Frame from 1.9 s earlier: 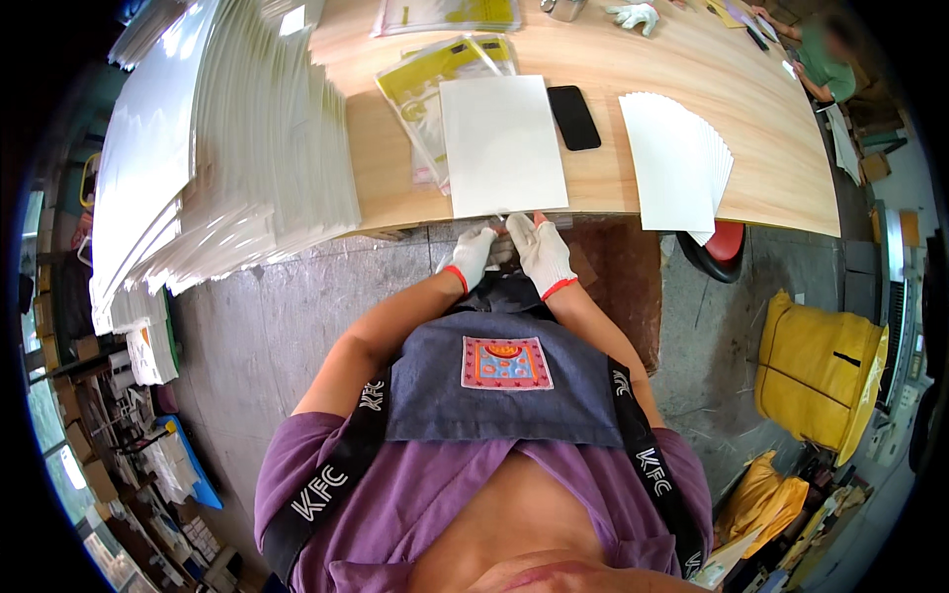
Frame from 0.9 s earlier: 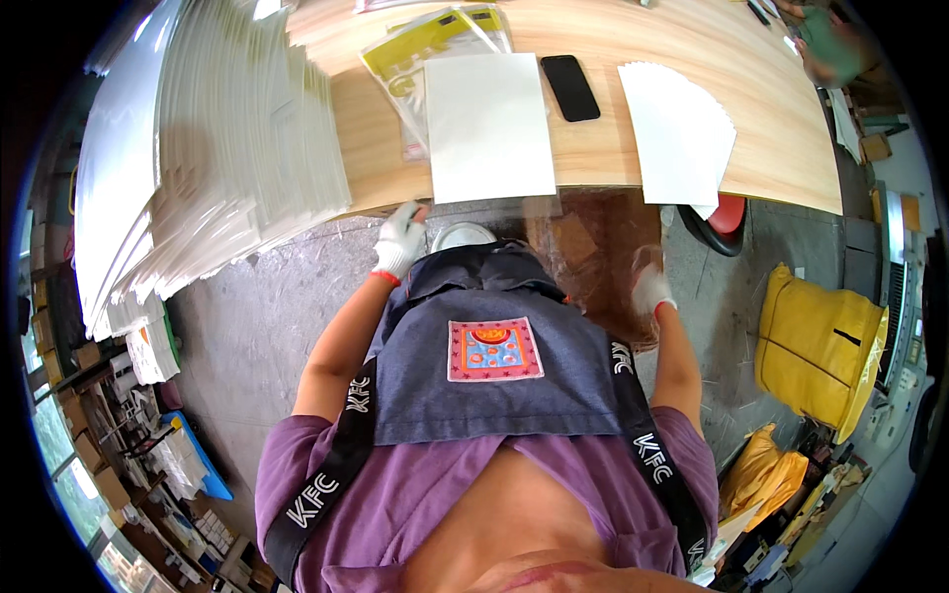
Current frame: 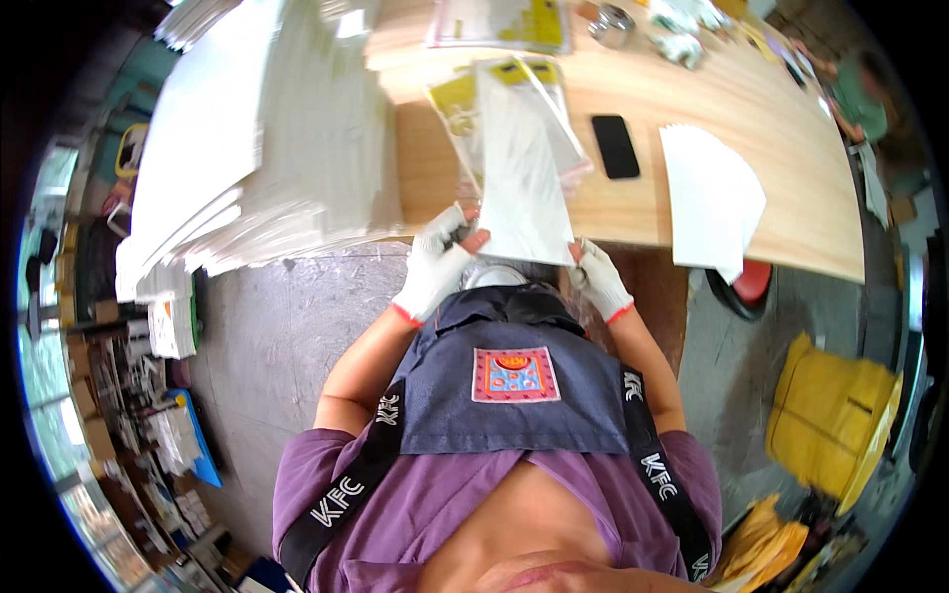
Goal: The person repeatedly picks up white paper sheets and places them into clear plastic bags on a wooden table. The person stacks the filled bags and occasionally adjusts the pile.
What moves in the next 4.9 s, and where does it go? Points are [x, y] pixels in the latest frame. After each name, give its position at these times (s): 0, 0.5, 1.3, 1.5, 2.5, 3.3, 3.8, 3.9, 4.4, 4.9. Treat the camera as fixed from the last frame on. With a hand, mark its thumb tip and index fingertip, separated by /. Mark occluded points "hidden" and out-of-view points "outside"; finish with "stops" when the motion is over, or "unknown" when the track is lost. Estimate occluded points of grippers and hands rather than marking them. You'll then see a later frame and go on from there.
white paper sheet: [522, 178] [205, 116] [196, 114] stops
clear plastic bag with yellow header: [520, 169] [206, 111] [196, 112] stops
white paper sheet: [706, 197] [706, 197] [695, 203] [696, 201] [577, 224] [568, 220] [531, 201] [521, 172] [516, 165] [516, 181]
clear plastic bag with yellow header: [461, 122] [461, 122] [461, 122] [461, 122] [520, 124] [519, 135] [517, 148] [517, 155] [511, 157] [514, 169]
left hand: [476, 238]/[471, 223] [117, 247]/[113, 217] [436, 266]/[441, 254] [488, 236]/[497, 224] [474, 172]/[493, 162] [490, 187]/[475, 169] [540, 265]/[545, 249] [526, 257]/[534, 248] [478, 252]/[487, 250] [455, 262]/[457, 259]
right hand: [574, 245]/[568, 247] [263, 93]/[287, 114] [694, 261]/[685, 263] [697, 260]/[693, 258] [633, 275]/[627, 264] [617, 278]/[613, 268] [569, 269]/[561, 256] [562, 249]/[552, 238] [494, 257]/[501, 248] [652, 331]/[657, 326]

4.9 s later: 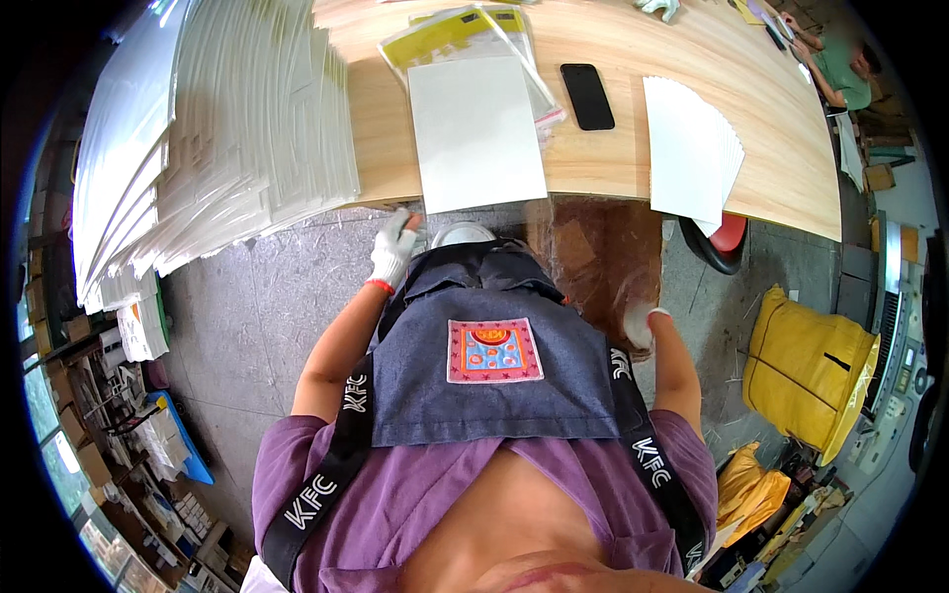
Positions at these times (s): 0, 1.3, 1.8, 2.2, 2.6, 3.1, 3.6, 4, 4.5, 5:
white paper sheet: [477, 133] hidden [119, 106] stops
clear plastic bag with yellow header: [474, 122] hidden [120, 102] stops
white paper sheet: [685, 148] [685, 148] [685, 148] [681, 156] [669, 178] [545, 187] [541, 174] [534, 180] [477, 118] [477, 116]
clear plastic bag with yellow header: hidden [482, 77] [482, 77] [482, 77] [473, 80] [467, 77] [456, 70] [456, 82] [469, 105] [472, 103]
left hand: [416, 224]/[419, 220] [56, 299]/[39, 269] [265, 270]/[263, 259] [449, 177]/[455, 161] [447, 145]/[449, 124] [431, 131]/[440, 122] [438, 133]/[447, 112] [492, 162]/[505, 149] [472, 211]/[482, 206] [433, 207]/[442, 208]
right hand: [628, 283]/[632, 277] [200, 71]/[231, 100] [589, 182]/[580, 183] [657, 204]/[653, 205] [676, 236]/[678, 231] [613, 230]/[603, 219] [588, 231]/[585, 223] [584, 237]/[573, 228] [512, 206]/[497, 203] [459, 212]/[463, 205]

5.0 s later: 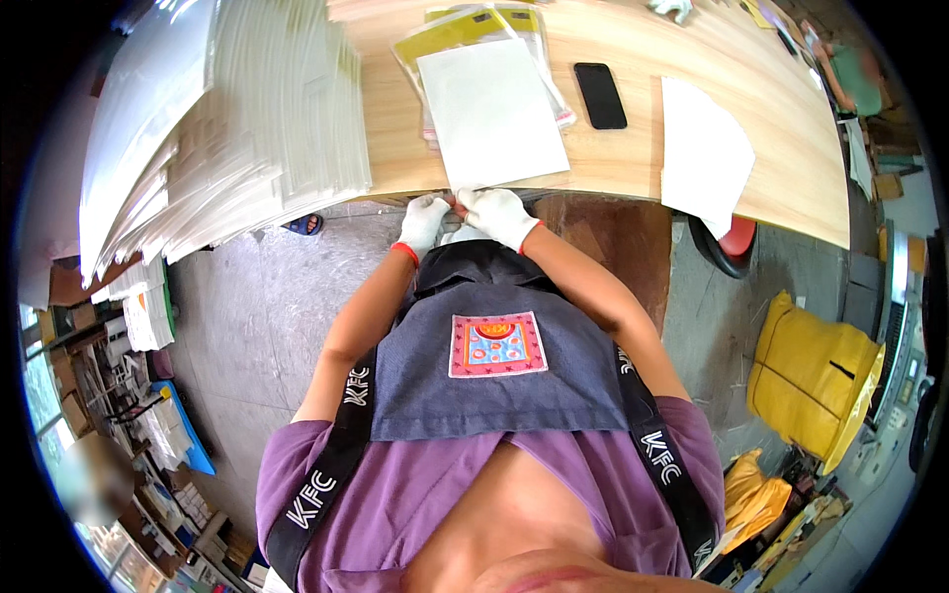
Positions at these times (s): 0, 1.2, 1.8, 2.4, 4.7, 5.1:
white paper sheet: [492, 114] [468, 122] [212, 15] [199, 92] [199, 92] hidden
clear plastic bag with yellow header: [488, 101] [465, 111] [212, 11] [199, 89] [199, 89] hidden
left hand: [446, 204]/[455, 205] [422, 194]/[420, 182] [91, 215]/[88, 195] [485, 279]/[468, 196] [358, 317]/[352, 318] [463, 192]/[464, 176]
right hand: [472, 209]/[476, 202] [562, 174]/[565, 184] [316, 27]/[325, 49] unknown

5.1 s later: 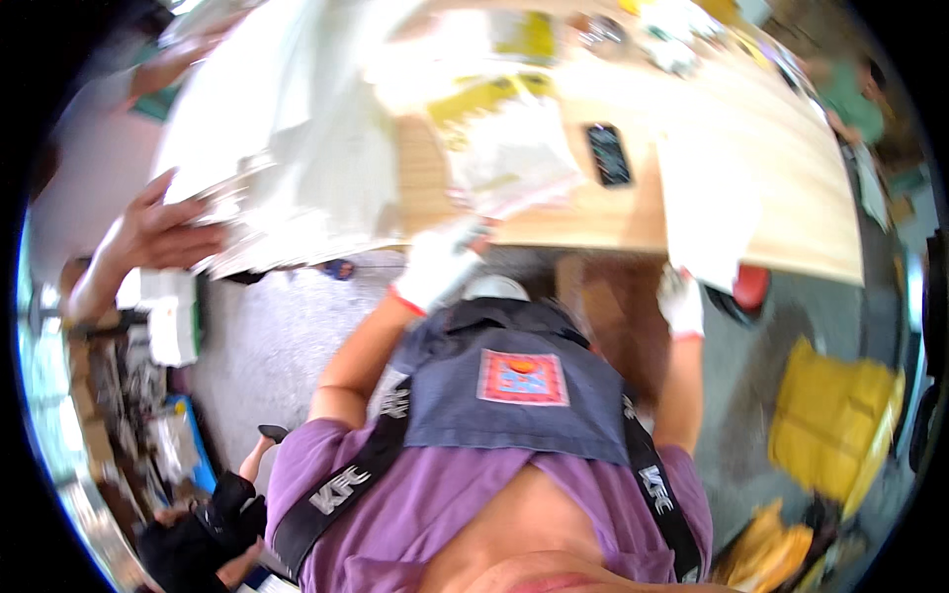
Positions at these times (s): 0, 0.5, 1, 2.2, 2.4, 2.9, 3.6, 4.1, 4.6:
white paper sheet: [703, 212] [666, 218] [579, 239] [527, 214] [507, 176] [509, 175] [501, 187] [491, 189] [466, 102]
clear plastic bag with yellow header: [504, 145] [502, 142] [501, 135] [506, 165] [500, 160] [502, 163] [497, 176] [489, 177] [459, 95]
left hand: [482, 243]/[483, 228] [493, 203]/[488, 187] [478, 194]/[480, 181] [540, 270]/[545, 256] [518, 260]/[527, 259] [471, 267]/[480, 267] [457, 276]/[461, 267] [447, 248]/[443, 247] [334, 225]/[320, 172]
right hand: [682, 269]/[671, 263] [712, 275]/[707, 254] [640, 277]/[633, 265] [558, 276]/[548, 269] [548, 250]/[534, 243] [487, 265]/[493, 263] [590, 290]/[595, 277] [574, 230]/[584, 231] [550, 136]/[526, 144]

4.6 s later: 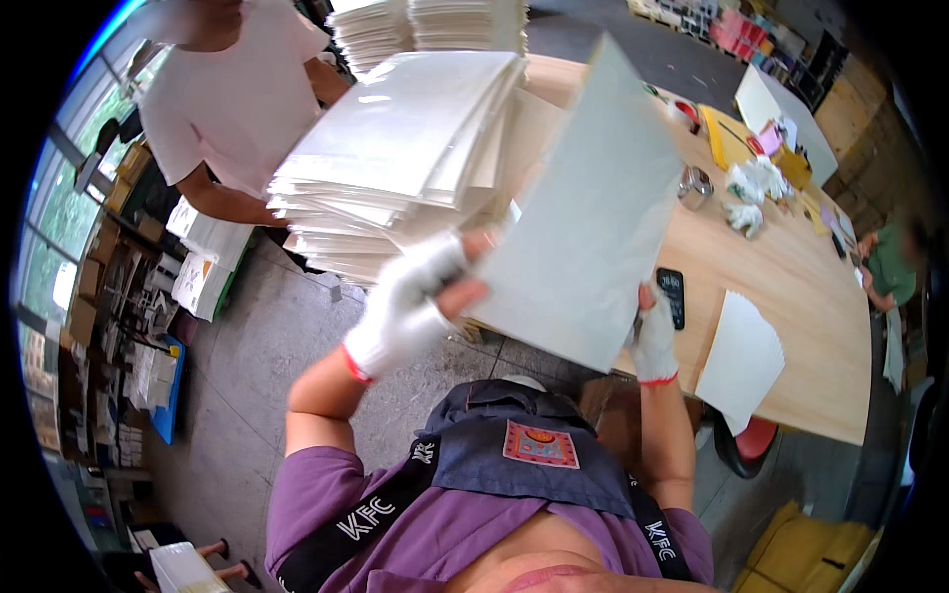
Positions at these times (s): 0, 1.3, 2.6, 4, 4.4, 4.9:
white paper sheet: [590, 222] [389, 122] [420, 139] stops
clear plastic bag with yellow header: [592, 216] [391, 119] [422, 137] stops
white paper sheet: [734, 356] [734, 356] [719, 383] [607, 359] [587, 295] [584, 292]
clear plastic bag with yellow header: hidden [570, 265] [583, 259] [570, 256] [585, 278] [583, 279]
left hand: [485, 282]/[489, 235] [288, 168]/[298, 144] [543, 299]/[550, 286] [583, 325]/[584, 309] [569, 372]/[579, 370] [523, 355]/[529, 356]
right hand: [644, 273]/[622, 273] [560, 118]/[554, 115] [713, 439]/[723, 427] [632, 422]/[627, 409] [600, 366]/[591, 357] [541, 365]/[546, 360]

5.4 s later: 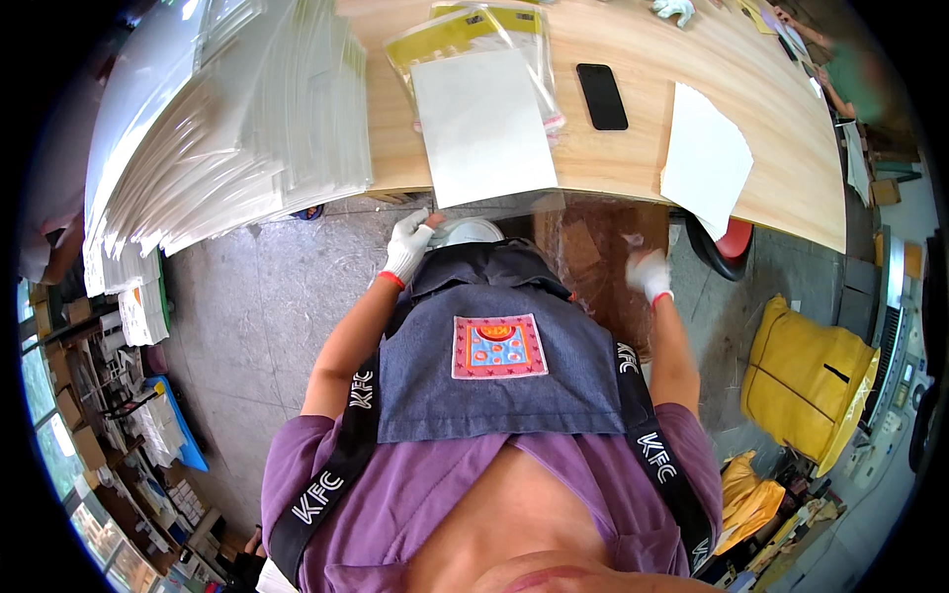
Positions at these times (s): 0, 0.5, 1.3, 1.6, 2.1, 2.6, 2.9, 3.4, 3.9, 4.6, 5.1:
white paper sheet: [483, 127] [477, 133] [222, 36] [175, 56] [155, 62] stops
clear plastic bag with yellow header: [479, 116] [475, 119] [221, 33] [174, 53] [155, 59] stops
white paper sheet: [700, 154] [700, 154] [700, 154] [700, 154] [700, 154] [691, 165] [671, 172] [556, 186] [552, 182] [496, 121] [483, 109]
clear plastic bag with yellow header: hidden hidden [470, 94] [470, 94] [470, 94] [475, 83] [475, 86] [471, 74] [463, 72] [486, 104] [477, 98]
left hand: [431, 220]/[435, 219] [432, 212]/[431, 213] [83, 205]/[87, 181] [97, 213]/[87, 179] [367, 245]/[362, 227] [446, 151]/[450, 131] [429, 145]/[432, 133] [430, 139]/[445, 127] [431, 157]/[442, 129] [503, 206]/[512, 198] [446, 208]/[456, 205]
right hand: [636, 257]/[645, 261] [541, 203]/[548, 188] outside/[411, 17] outside/[269, 2] [659, 206]/[651, 206] [673, 205]/[666, 204] [688, 236]/[688, 218] [607, 236]/[601, 224] [589, 239]/[581, 229] [544, 193]/[529, 186] [470, 206]/[473, 201]

